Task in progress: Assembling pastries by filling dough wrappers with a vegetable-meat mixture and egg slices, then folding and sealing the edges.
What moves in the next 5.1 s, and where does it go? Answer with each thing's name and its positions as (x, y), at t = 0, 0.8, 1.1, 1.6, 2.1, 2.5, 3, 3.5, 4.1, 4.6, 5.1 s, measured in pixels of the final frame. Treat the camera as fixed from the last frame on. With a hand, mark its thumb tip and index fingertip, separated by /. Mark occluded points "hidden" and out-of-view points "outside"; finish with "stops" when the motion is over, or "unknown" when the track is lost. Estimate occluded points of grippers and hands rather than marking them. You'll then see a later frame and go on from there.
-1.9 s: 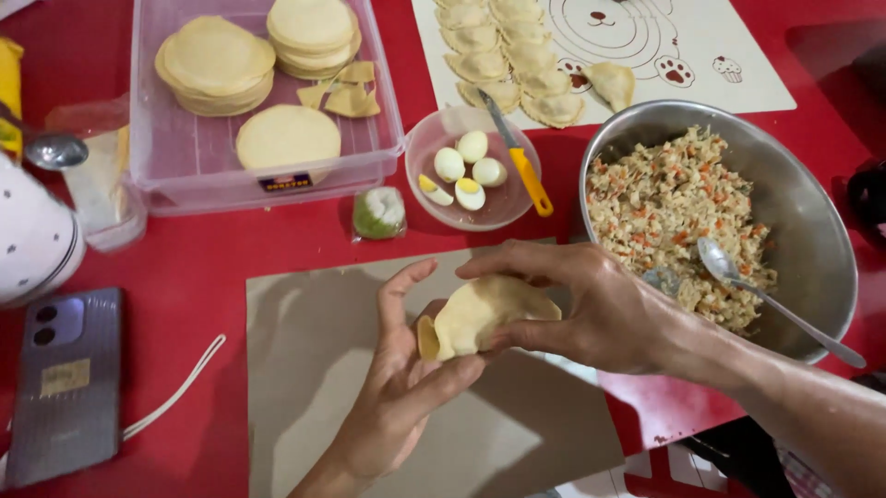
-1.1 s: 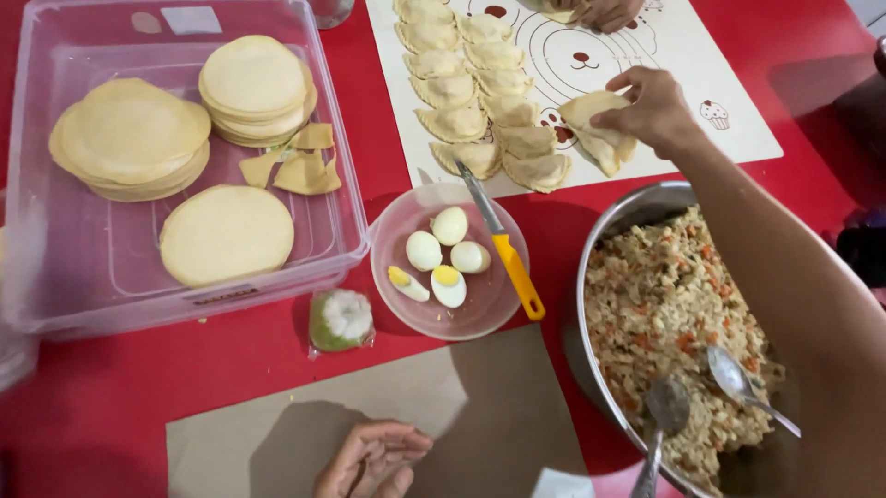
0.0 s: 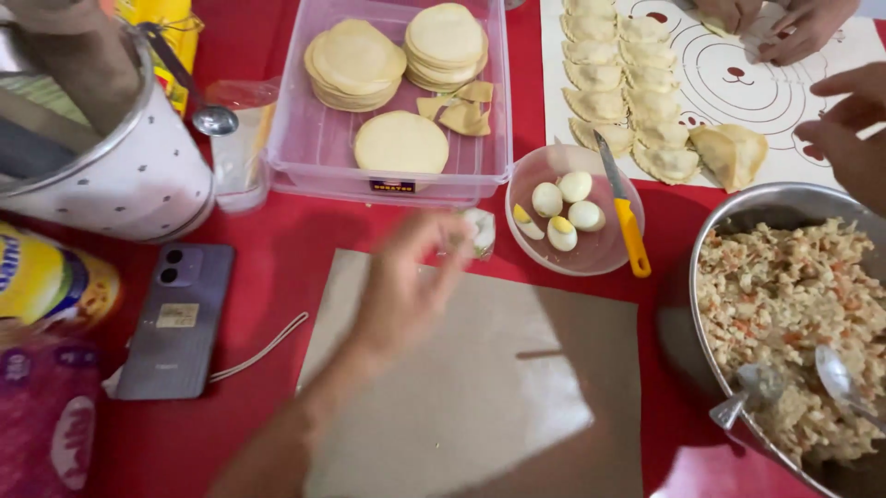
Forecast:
left hand: (469, 242)/(470, 238) (392, 149)/(370, 139) (366, 146)/(363, 144) (367, 144)/(358, 143) (359, 123)/(356, 126) (369, 127)/(372, 120) (348, 132)/(362, 135) (375, 140)/(377, 150) (353, 136)/(358, 138) (383, 144)/(372, 146) (387, 138)/(395, 133)
right hand: (804, 126)/(816, 95) (539, 387)/(566, 327) (544, 383)/(562, 324) (549, 385)/(569, 329) (555, 385)/(569, 329) (555, 385)/(566, 329) (556, 382)/(567, 332) stops

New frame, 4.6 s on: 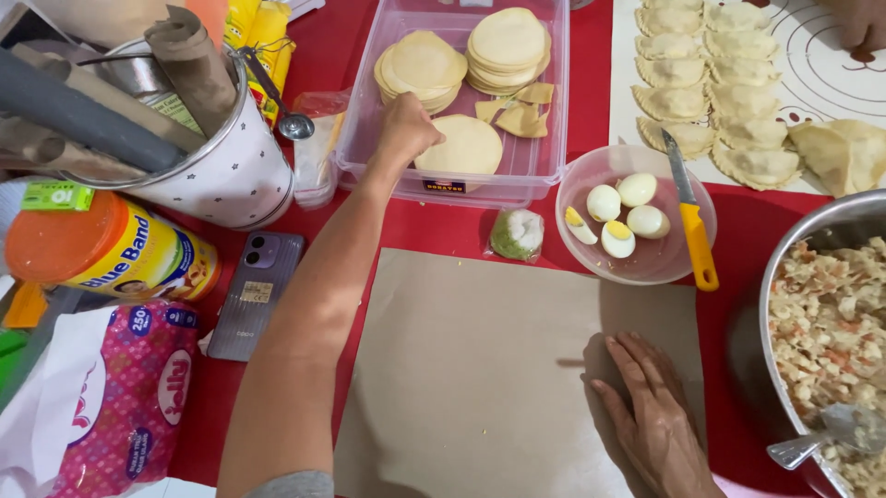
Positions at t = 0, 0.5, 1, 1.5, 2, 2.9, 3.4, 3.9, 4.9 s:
round dough wrapper: (461, 145) (465, 146) (476, 140) (530, 174) (531, 437) (517, 424) stops
long metal spoon: outside outside outside outside outside outside outside outside (815, 317)
short metal spoon: (822, 437) (822, 437) (822, 437) (822, 437) (822, 437) (822, 437) (822, 437) (822, 437) (798, 432)
left hand: (438, 144)/(426, 146) (440, 138)/(446, 133) (483, 116)/(476, 108) (552, 143)/(536, 136) (500, 405)/(483, 400) (462, 396)/(464, 381) (566, 435)/(568, 431) outside/(741, 465) (861, 480)/(777, 459)
right hand: (598, 387)/(611, 341) (597, 386)/(610, 342) (596, 383)/(607, 339) (600, 395)/(628, 331) (566, 460)/(556, 410) outside/(582, 468) outside outside (856, 349)/(853, 352)

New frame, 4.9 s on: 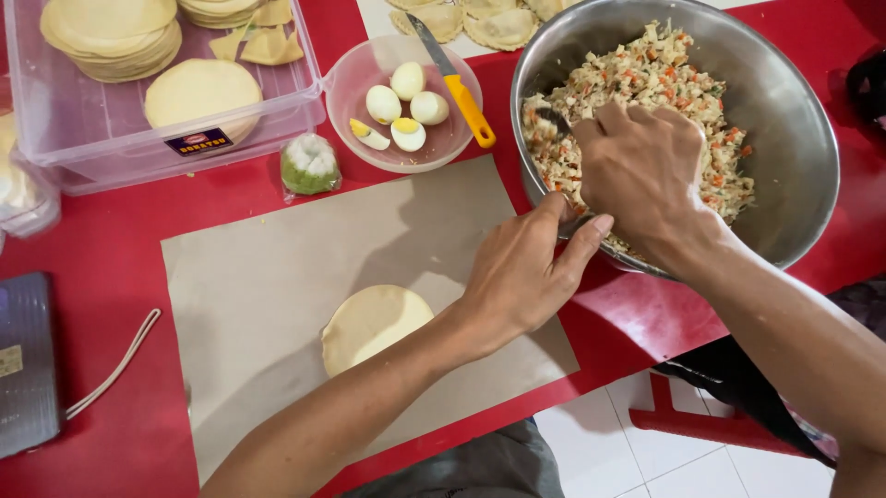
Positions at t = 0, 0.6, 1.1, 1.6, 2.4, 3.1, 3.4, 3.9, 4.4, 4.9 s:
long metal spoon: (561, 125) (609, 109) (588, 122) (638, 165) (345, 346) (356, 341) (357, 344) (355, 348) (363, 338) (376, 348)
short metal spoon: (574, 219) (584, 208) (560, 221) (413, 249) (300, 358) (340, 375) (347, 379) (350, 381) (351, 378) (326, 373)
left hand: (604, 222)/(562, 243) (564, 219)/(554, 238) (531, 245)/(523, 261) (328, 327)/(350, 346) (234, 434)/(250, 420) (271, 443)/(299, 422) (291, 440)/(296, 434) (296, 446)/(303, 433) (294, 449)/(303, 434) (276, 430)/(281, 418)
right hand: (593, 137)/(594, 141) (659, 110)/(643, 143) (634, 121)/(630, 155) (672, 171)/(661, 158) (452, 302)/(442, 299) (457, 304)/(447, 311) (451, 304)/(445, 310) (462, 305)/(444, 318) (476, 308)/(454, 314) (482, 313)/(472, 322)

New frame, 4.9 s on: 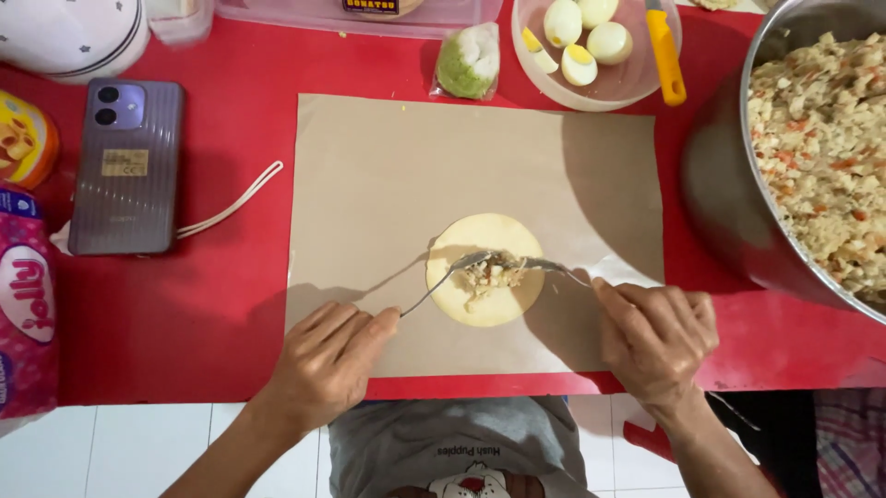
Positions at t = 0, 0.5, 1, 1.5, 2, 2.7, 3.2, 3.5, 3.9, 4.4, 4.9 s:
long metal spoon: (569, 274) (567, 298) (526, 308) (538, 310) (561, 297) (561, 307) (567, 296) (566, 293) (591, 297) outside outside
short metal spoon: (436, 286) (446, 287) (451, 288) (450, 289) (445, 285) (435, 312) (428, 312) (430, 313) (442, 329) (835, 207) (818, 211)
left hand: (387, 322)/(393, 313) (395, 312)/(399, 316) (402, 319)/(405, 322) (402, 318)/(403, 321) (390, 312)/(399, 315) (375, 366)/(380, 345) (350, 317)/(361, 331) (361, 325)/(366, 331) (363, 369)/(371, 353) (788, 208)/(764, 214) outside
right hand: (605, 281)/(597, 286) (612, 300)/(611, 316) (579, 316)/(566, 322) (579, 311)/(574, 325) (611, 300)/(598, 311) (608, 310)/(592, 318) (608, 307)/(590, 309) (619, 308)/(599, 314) (623, 312)/(619, 310) outside unknown

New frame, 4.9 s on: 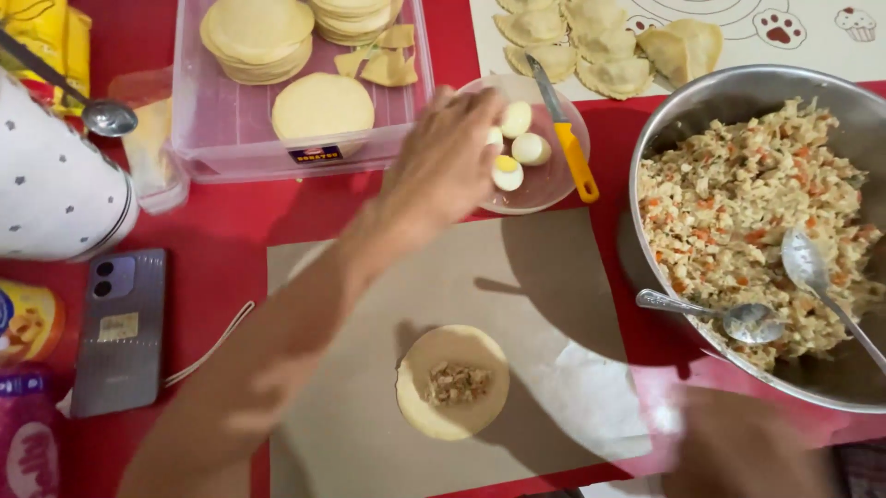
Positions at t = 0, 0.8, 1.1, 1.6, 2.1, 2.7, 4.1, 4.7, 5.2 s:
yellow-handled knife: (562, 127) (562, 127) (558, 125) (553, 135) (522, 190) (492, 274) (484, 396) stops
boiled egg wedge: hidden hidden hidden hidden (480, 222) (455, 310) (429, 359) (431, 361) (436, 366)
left hand: (493, 146)/(501, 134) (483, 183)/(481, 137) (485, 193)/(478, 148) (485, 188)/(478, 170) (481, 241)/(478, 222) (450, 330)/(460, 295) (428, 381)/(442, 351) stops

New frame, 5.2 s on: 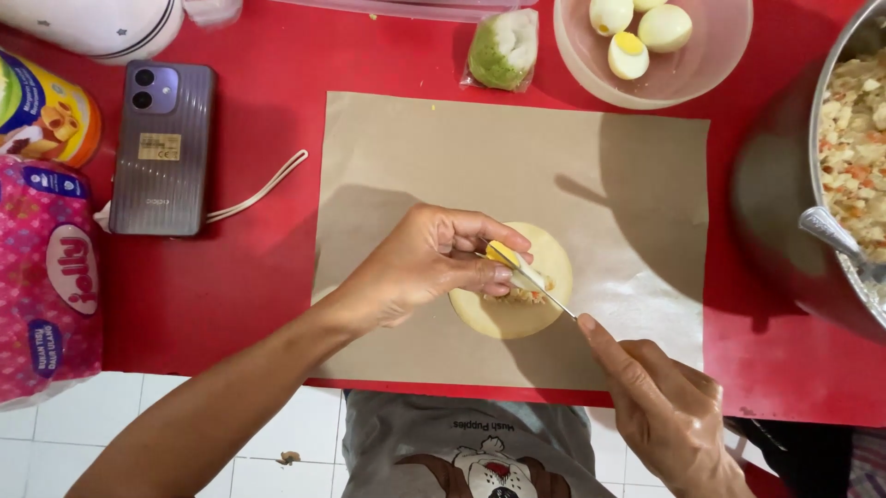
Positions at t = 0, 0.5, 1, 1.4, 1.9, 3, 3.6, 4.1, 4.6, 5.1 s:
yellow-handled knife: (565, 308) (563, 308) (560, 311) (560, 309) (562, 311) (559, 325) (564, 324) (564, 320) (564, 320) (568, 328)
boiled egg wedge: (512, 263) (510, 265) (509, 271) (508, 268) (509, 272) (504, 289) (510, 288) (512, 287) (512, 292) (513, 305)
left hand: (510, 281)/(530, 252) (508, 281)/(529, 256) (507, 286)/(527, 259) (506, 286)/(527, 256) (510, 290)/(528, 260) (509, 307)/(525, 279) (516, 314)/(530, 276) (518, 313)/(531, 272) (520, 319)/(528, 278) (512, 327)/(525, 290)
right hand: (623, 350)/(592, 325) (620, 348)/(591, 325) (615, 348)/(585, 324) (626, 349)/(588, 325) (628, 348)/(587, 325) (623, 347)/(576, 330) (644, 343)/(583, 329) (642, 338)/(582, 327) (628, 334)/(579, 326) (629, 352)/(592, 332)

